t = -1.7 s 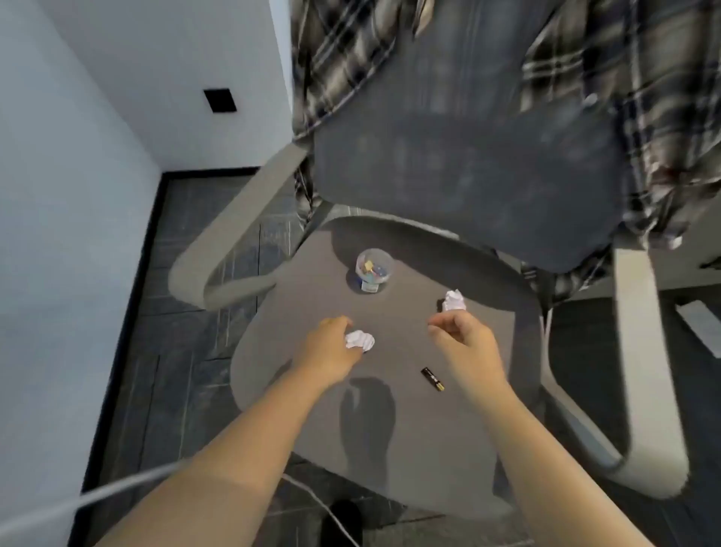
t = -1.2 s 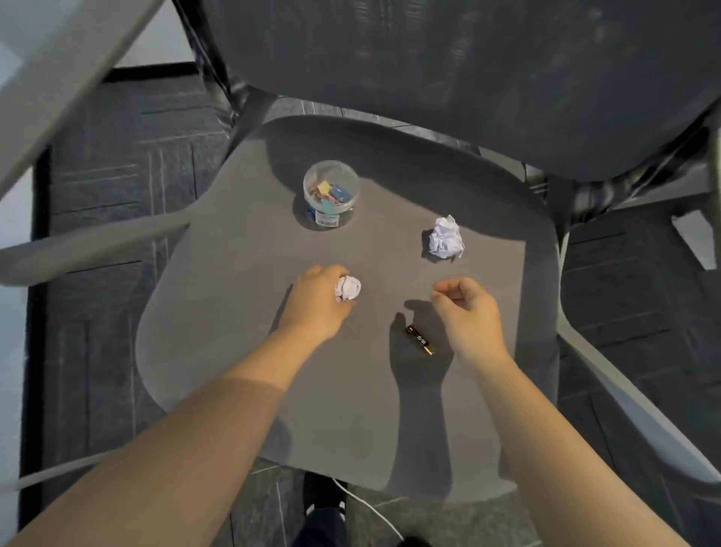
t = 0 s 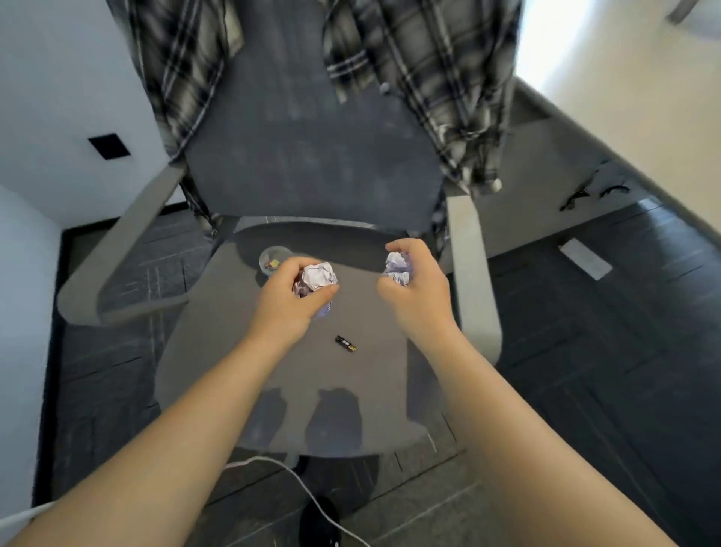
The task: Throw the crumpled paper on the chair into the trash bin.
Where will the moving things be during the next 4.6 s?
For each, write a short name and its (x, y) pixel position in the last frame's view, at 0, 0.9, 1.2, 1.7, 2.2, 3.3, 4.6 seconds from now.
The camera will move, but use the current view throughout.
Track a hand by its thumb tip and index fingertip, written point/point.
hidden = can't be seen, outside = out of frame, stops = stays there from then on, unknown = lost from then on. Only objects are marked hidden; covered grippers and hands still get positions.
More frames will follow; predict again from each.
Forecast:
crumpled paper ball: (318, 280) hidden hidden hidden outside hidden hidden
crumpled paper ball: (397, 267) hidden hidden hidden outside hidden hidden

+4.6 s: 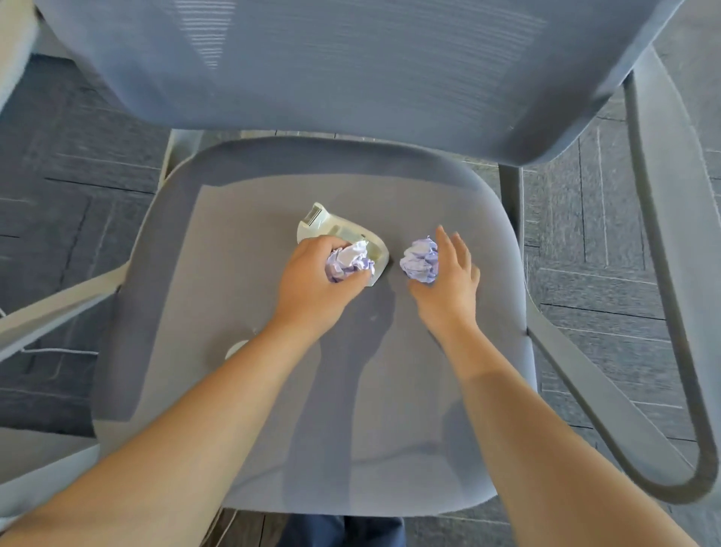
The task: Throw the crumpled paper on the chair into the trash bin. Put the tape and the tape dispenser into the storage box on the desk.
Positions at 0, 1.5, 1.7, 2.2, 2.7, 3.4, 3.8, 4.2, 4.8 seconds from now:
crumpled paper ball: (349, 261) outside outside outside stops
crumpled paper ball: (420, 259) outside outside outside outside stops
small tape roll: (237, 350) (237, 350) (237, 350) (237, 350) (237, 350) (237, 350) (249, 361) (278, 323) (277, 274)

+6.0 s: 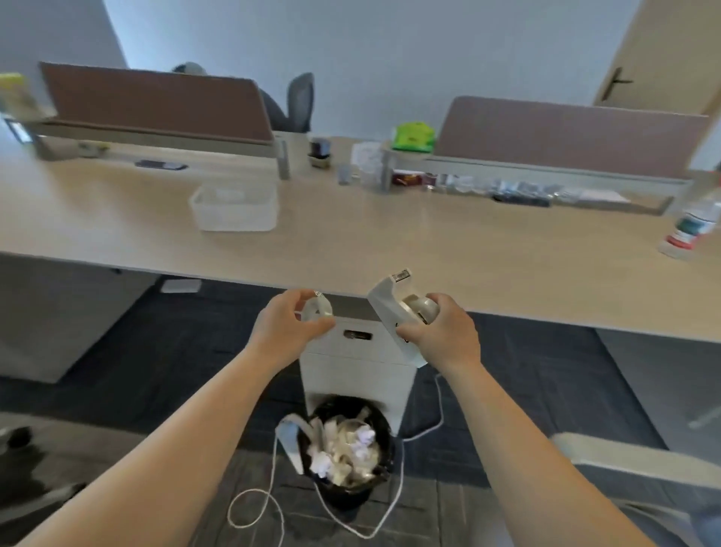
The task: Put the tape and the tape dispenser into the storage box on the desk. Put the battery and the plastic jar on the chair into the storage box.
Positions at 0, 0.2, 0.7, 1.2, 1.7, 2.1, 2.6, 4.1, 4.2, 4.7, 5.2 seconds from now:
small tape roll: (317, 308) (209, 283) (123, 220) (189, 166) (216, 164) (224, 171) (230, 183) (160, 182) (160, 182) hidden hidden
white tape dispenser: (402, 314) (292, 283) (203, 226) (248, 166) (251, 164) (250, 188) (252, 196) stops
left hand: (334, 312)/(317, 287) (226, 285)/(211, 258) (141, 221)/(132, 209) (201, 170)/(196, 160) (222, 167)/(222, 161) (226, 171)/(228, 166) (231, 182)/(235, 176) (13, 194)/(19, 195) outside outside outside
right hand: (397, 324)/(416, 298) (290, 295)/(319, 268) (202, 234)/(231, 225) (247, 171)/(268, 170) (251, 171)/(274, 170) (253, 194)/(269, 192) (257, 196)/(271, 191) (74, 185)/(77, 187) (17, 198)/(23, 202) outside outside

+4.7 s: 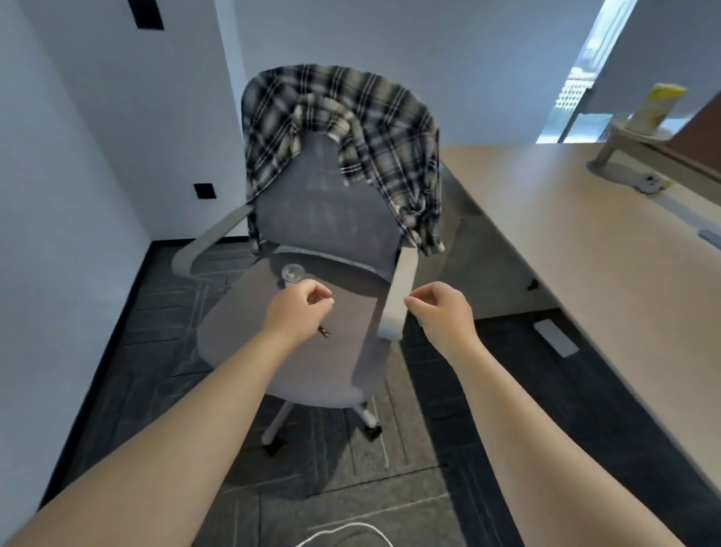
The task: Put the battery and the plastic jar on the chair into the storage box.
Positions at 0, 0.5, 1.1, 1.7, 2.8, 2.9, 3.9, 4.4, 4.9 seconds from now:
black and gold battery: (323, 332) (323, 332) (325, 332) (322, 297) (435, 271) (490, 286) outside outside outside
clear plastic jar of clips: (293, 275) (293, 275) (293, 275) (294, 270) (393, 275) (429, 284) outside outside outside
left hand: (329, 293)/(330, 290) (265, 309)/(268, 309) (277, 325)/(280, 325) (300, 279)/(286, 257) (398, 284)/(399, 246) (435, 296)/(436, 251) outside outside outside
right hand: (407, 292)/(405, 296) (321, 309)/(326, 309) (323, 333)/(330, 330) (321, 299)/(322, 301) (429, 272)/(434, 275) (483, 287)/(488, 291) outside outside outside

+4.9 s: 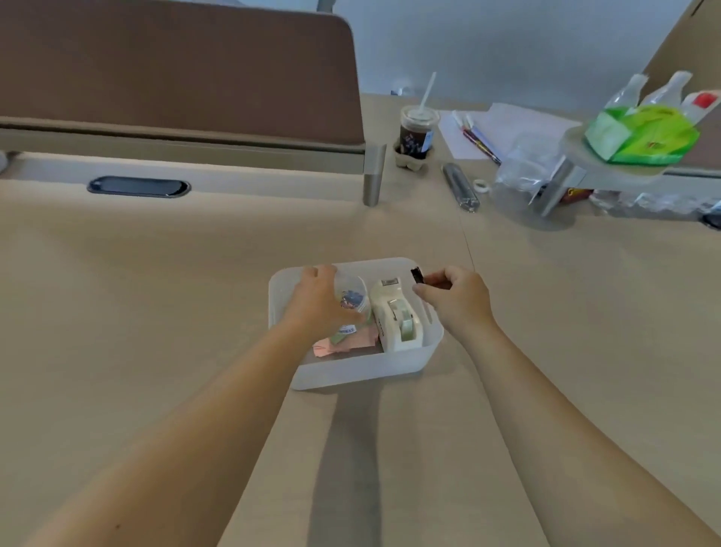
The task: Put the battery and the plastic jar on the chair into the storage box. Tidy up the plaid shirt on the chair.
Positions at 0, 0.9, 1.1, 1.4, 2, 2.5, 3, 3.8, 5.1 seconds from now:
black and gold battery: (418, 276) (297, 322) (282, 350) (282, 350) hidden hidden hidden hidden hidden
clear plastic jar of clips: (348, 306) (328, 324) (328, 324) (328, 324) (328, 324) hidden hidden hidden hidden
left hand: (364, 313)/(335, 266) (229, 289)/(233, 285) (227, 292)/(231, 286) (210, 317)/(217, 306) unknown
right hand: (413, 280)/(418, 278) (299, 326)/(310, 337) (302, 305)/(309, 312) (325, 297)/(318, 300) unknown

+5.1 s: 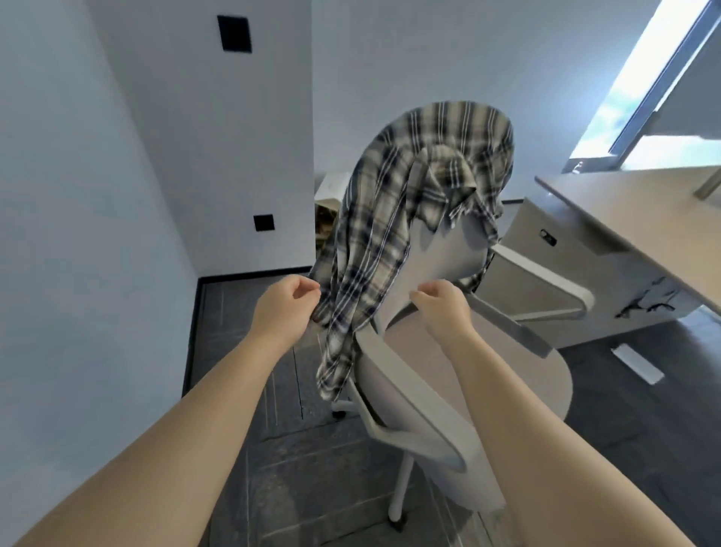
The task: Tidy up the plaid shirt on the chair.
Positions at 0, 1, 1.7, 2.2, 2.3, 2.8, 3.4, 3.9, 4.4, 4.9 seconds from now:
gray office chair: (451, 338) (447, 312) (409, 335) (422, 381) (428, 392) (462, 422) (568, 503) (629, 495) (691, 465) outside
plaid shirt: (406, 192) (380, 229) (393, 257) (435, 300) (439, 309) (504, 350) (674, 451) outside outside outside
left hand: (316, 284)/(321, 281) (345, 154)/(351, 159) (381, 159)/(388, 125) (435, 201)/(437, 165) (445, 210)/(441, 172) (513, 244)/(499, 199) (712, 326)/(684, 268) outside outside outside
right hand: (417, 292)/(421, 293) (373, 188)/(399, 176) (424, 197)/(424, 196) (444, 218)/(493, 230) (456, 226)/(510, 242) (537, 267)/(617, 291) outside outside outside outside

